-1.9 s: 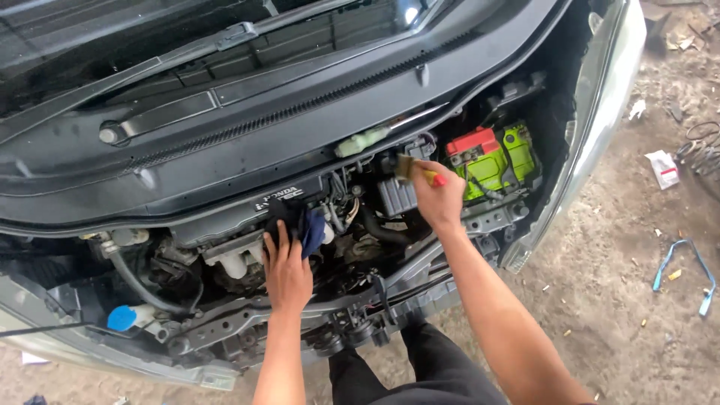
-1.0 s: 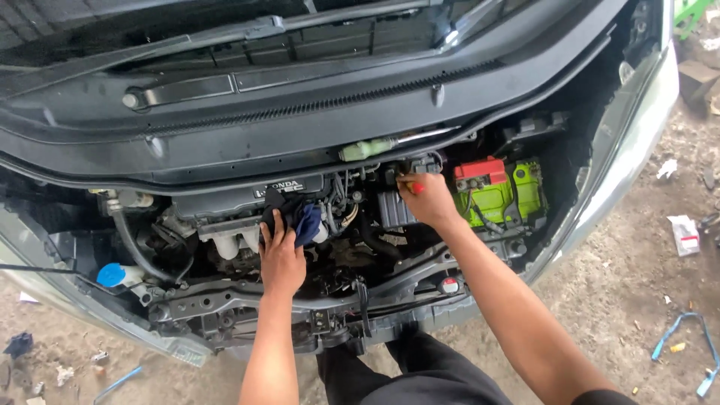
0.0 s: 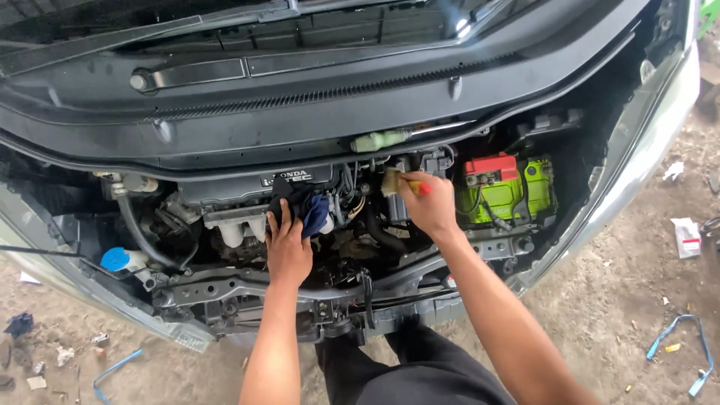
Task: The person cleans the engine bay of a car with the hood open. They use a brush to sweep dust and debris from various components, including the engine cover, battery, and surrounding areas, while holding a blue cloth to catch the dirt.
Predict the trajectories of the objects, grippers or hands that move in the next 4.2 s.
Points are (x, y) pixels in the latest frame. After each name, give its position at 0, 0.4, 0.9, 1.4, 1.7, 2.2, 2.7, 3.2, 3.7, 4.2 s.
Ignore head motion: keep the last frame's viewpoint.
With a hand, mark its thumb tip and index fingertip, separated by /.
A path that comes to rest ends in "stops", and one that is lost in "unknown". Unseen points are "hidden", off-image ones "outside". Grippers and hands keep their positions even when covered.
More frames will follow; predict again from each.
yellow paintbrush with red handle tip: (403, 183) (401, 182) (397, 211) (409, 230) (432, 243) (470, 239) (479, 236) (461, 234) (454, 223) (459, 216)
dark blue cloth: (304, 209) (302, 210) (303, 208) (309, 207) (370, 190) (409, 185) (395, 178) (394, 178) (402, 189) (356, 246)
left hand: (306, 237)/(299, 221) (305, 237)/(298, 222) (306, 237)/(299, 222) (315, 236)/(306, 221) (375, 220)/(366, 204) (410, 204)/(406, 180) (394, 191)/(377, 179) (391, 194)/(381, 177) (389, 215)/(392, 189) (344, 250)/(347, 242)
right hand: (400, 181)/(396, 177) (398, 192)/(390, 187) (393, 226)/(388, 218) (400, 238)/(397, 230) (426, 251)/(423, 242) (466, 238)/(464, 229) (473, 232)/(471, 224) (453, 232)/(452, 223) (449, 221)/(448, 214) (450, 223)/(449, 212)

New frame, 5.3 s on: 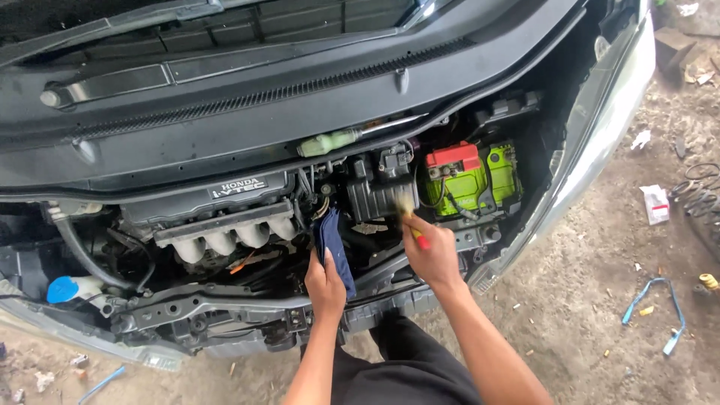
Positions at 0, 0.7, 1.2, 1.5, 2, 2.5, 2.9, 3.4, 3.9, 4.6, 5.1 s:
yellow paintbrush with red handle tip: (412, 219) (425, 199) (396, 235) (455, 239) (459, 218) (467, 223) (473, 225) (403, 180) (369, 176) (378, 183) (393, 186)
dark blue cloth: (335, 247) (337, 249) (335, 208) (374, 193) (397, 201) (400, 196) (379, 193) (383, 241) (366, 247) stops
left hand: (320, 251)/(322, 239) (322, 251)/(330, 243) (342, 231)/(324, 212) (385, 214)/(388, 193) (395, 220)/(410, 204) (408, 213)/(423, 195) (386, 219)/(383, 186) (379, 265)/(382, 241) (362, 265)/(352, 238) (354, 272)/(345, 245) (357, 269)/(351, 244)
right hand: (405, 227)/(401, 224) (415, 203)/(410, 197) (389, 238)/(387, 232) (452, 236)/(451, 230) (455, 212)/(455, 205) (463, 217)/(464, 209) (469, 220)/(469, 211) (392, 186)/(392, 175) (369, 186)/(363, 178) (370, 184)/(369, 174) (391, 188)/(383, 180)

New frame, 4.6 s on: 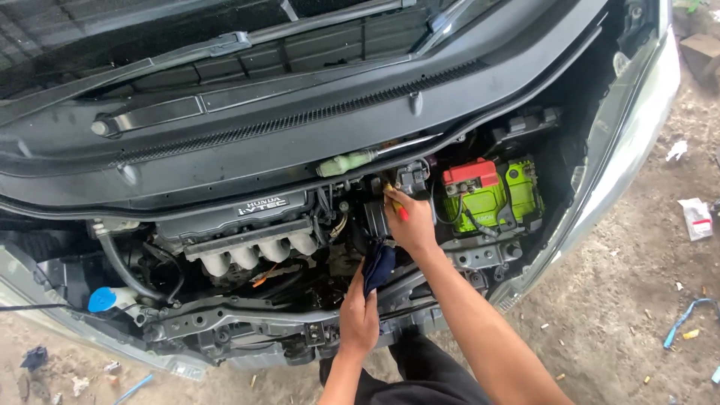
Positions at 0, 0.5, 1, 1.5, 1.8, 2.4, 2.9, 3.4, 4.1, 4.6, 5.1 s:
yellow paintbrush with red handle tip: (395, 200) (409, 203) (431, 195) (423, 189) (445, 185) (462, 177) (495, 224) (501, 232) (504, 236) (496, 234) (496, 233)
dark blue cloth: (378, 266) (381, 262) (371, 245) (386, 214) (388, 216) (388, 215) (410, 182) (427, 190) (419, 201) (421, 196) (421, 193)
left hand: (371, 288)/(363, 261) (374, 286)/(368, 260) (367, 269)/(357, 243) (395, 238)/(387, 219) (393, 248)/(390, 228) (394, 248)/(390, 228) (423, 193)/(410, 177) (428, 194)/(435, 171) (419, 217)/(422, 189) (420, 203)/(421, 177) (419, 199)/(421, 169)
right hand: (387, 201)/(386, 192) (407, 205)/(399, 198) (427, 193)/(426, 184) (413, 183)/(412, 173) (438, 180)/(438, 173) (450, 172)/(450, 163) (490, 218)/(492, 211) (494, 225)/(496, 217) (497, 230)/(499, 221) (488, 228)/(488, 221) (487, 228)/(488, 219)

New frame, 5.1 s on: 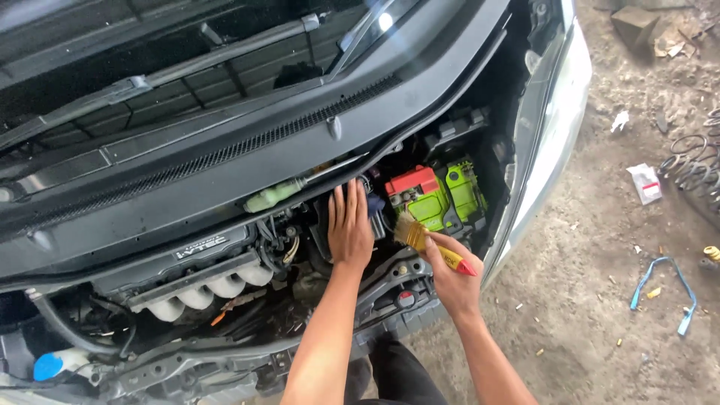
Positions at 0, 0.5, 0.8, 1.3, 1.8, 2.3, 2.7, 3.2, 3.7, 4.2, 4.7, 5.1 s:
yellow paintbrush with red handle tip: (433, 244) (427, 270) (439, 306) (434, 247) (436, 189) (438, 176) (442, 168) (475, 159) (454, 174) (461, 174) (441, 177) (432, 171)
dark blue cloth: (364, 207) (359, 206) (359, 221) (357, 243) (369, 234) stops
left hand: (365, 213)/(360, 185) (354, 210)/(357, 185) (354, 238)/(365, 212) (355, 265)/(367, 240) (378, 261)/(373, 233) (377, 259)/(367, 232) stops
right hand: (424, 241)/(424, 231) (418, 265)/(418, 257) (434, 302)/(435, 293) (424, 238)/(429, 228) (435, 192)/(426, 182) (437, 175)/(434, 169) (444, 170)/(442, 175) (469, 153)/(466, 154) (449, 170)/(446, 166) (453, 184)/(444, 175) (441, 190)/(433, 181) (432, 172)/(429, 170)

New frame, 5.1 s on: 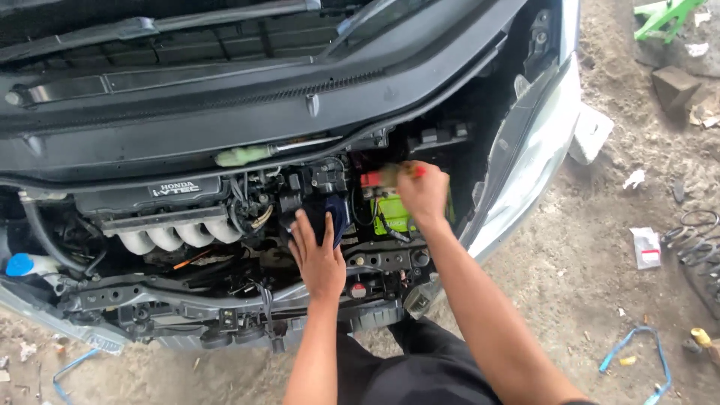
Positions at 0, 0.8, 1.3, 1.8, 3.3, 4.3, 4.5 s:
yellow paintbrush with red handle tip: (402, 173) (486, 221) (496, 222) (496, 231) (434, 148) (491, 129) (485, 136)
dark blue cloth: (324, 217) (383, 169) (395, 187) (394, 179) (372, 217) (395, 179) (394, 179)
left hand: (335, 240)/(325, 213) (395, 186)/(392, 163) (405, 210)/(418, 188) (401, 202)/(398, 170) (362, 224)/(350, 202) (394, 209)/(395, 184) (396, 209)/(396, 183)
right hand: (401, 174)/(399, 171) (483, 215)/(482, 208) (492, 218)/(487, 212) (490, 223)/(488, 218) (429, 156)/(427, 139) (480, 125)/(476, 121) (481, 127)/(478, 127)

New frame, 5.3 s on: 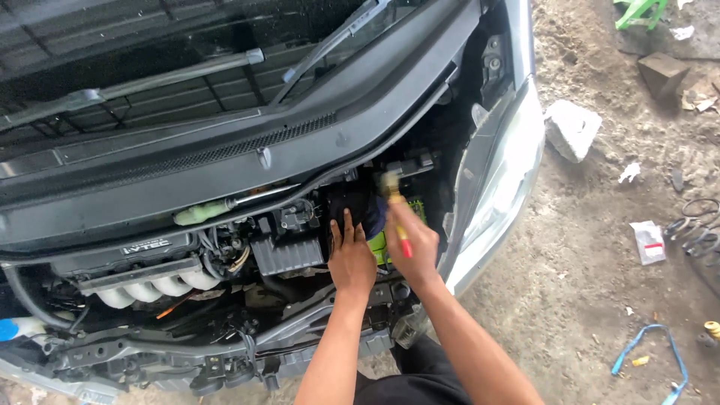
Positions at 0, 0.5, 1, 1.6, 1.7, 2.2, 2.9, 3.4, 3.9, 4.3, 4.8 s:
yellow paintbrush with red handle tip: (397, 211) (406, 203) (428, 200) (394, 185) (414, 174) (423, 205) (435, 198) (429, 196) (484, 212) (481, 227) (485, 234)
dark blue cloth: (360, 211) (360, 214) (363, 214) (363, 212) (363, 213) (365, 213) (365, 213) (364, 210) (387, 163) (391, 163) (404, 159)
left hand: (361, 242)/(358, 224) (364, 245)/(361, 230) (365, 246)/(361, 229) (366, 243)/(360, 228) (365, 244)/(360, 228) (365, 243)/(361, 227) (366, 243)/(361, 227) (368, 240)/(362, 225) (395, 176)/(384, 169) (395, 181)/(385, 169) (429, 167)/(416, 157)
right hand: (389, 214)/(388, 201) (398, 201)/(399, 197) (421, 194)/(426, 189) (385, 190)/(381, 188) (405, 177)/(401, 171) (417, 202)/(414, 190) (431, 192)/(433, 183) (427, 188)/(427, 182) (481, 205)/(479, 198) (480, 220)/(477, 213) (483, 228)/(477, 220)

